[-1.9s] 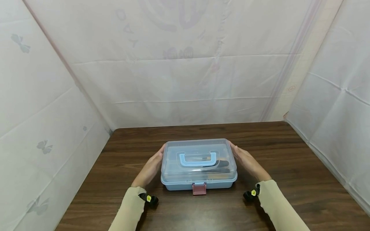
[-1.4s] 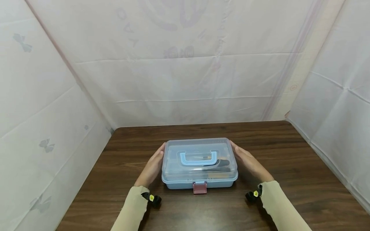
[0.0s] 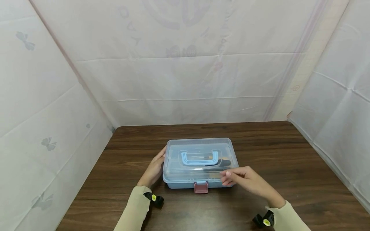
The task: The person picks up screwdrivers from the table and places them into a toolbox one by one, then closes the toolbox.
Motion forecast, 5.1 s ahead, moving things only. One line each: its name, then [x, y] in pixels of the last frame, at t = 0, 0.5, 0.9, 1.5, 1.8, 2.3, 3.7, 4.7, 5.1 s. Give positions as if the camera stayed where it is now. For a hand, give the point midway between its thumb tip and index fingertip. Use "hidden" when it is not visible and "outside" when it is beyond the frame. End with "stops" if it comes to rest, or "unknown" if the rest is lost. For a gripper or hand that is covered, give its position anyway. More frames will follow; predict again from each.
right hand: [220, 176] [211, 190] [208, 190] [206, 190] [206, 190] [206, 192] [203, 199] [204, 197] [204, 194]

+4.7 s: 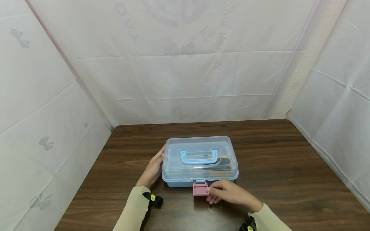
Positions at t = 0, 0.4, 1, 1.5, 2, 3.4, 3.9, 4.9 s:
pink toolbox latch: [201, 190] [200, 187] [200, 182] [200, 177] [200, 178] [200, 182] stops
right hand: [203, 196] [203, 193] [202, 188] [202, 186] [201, 185] [200, 187] [200, 186] [197, 193]

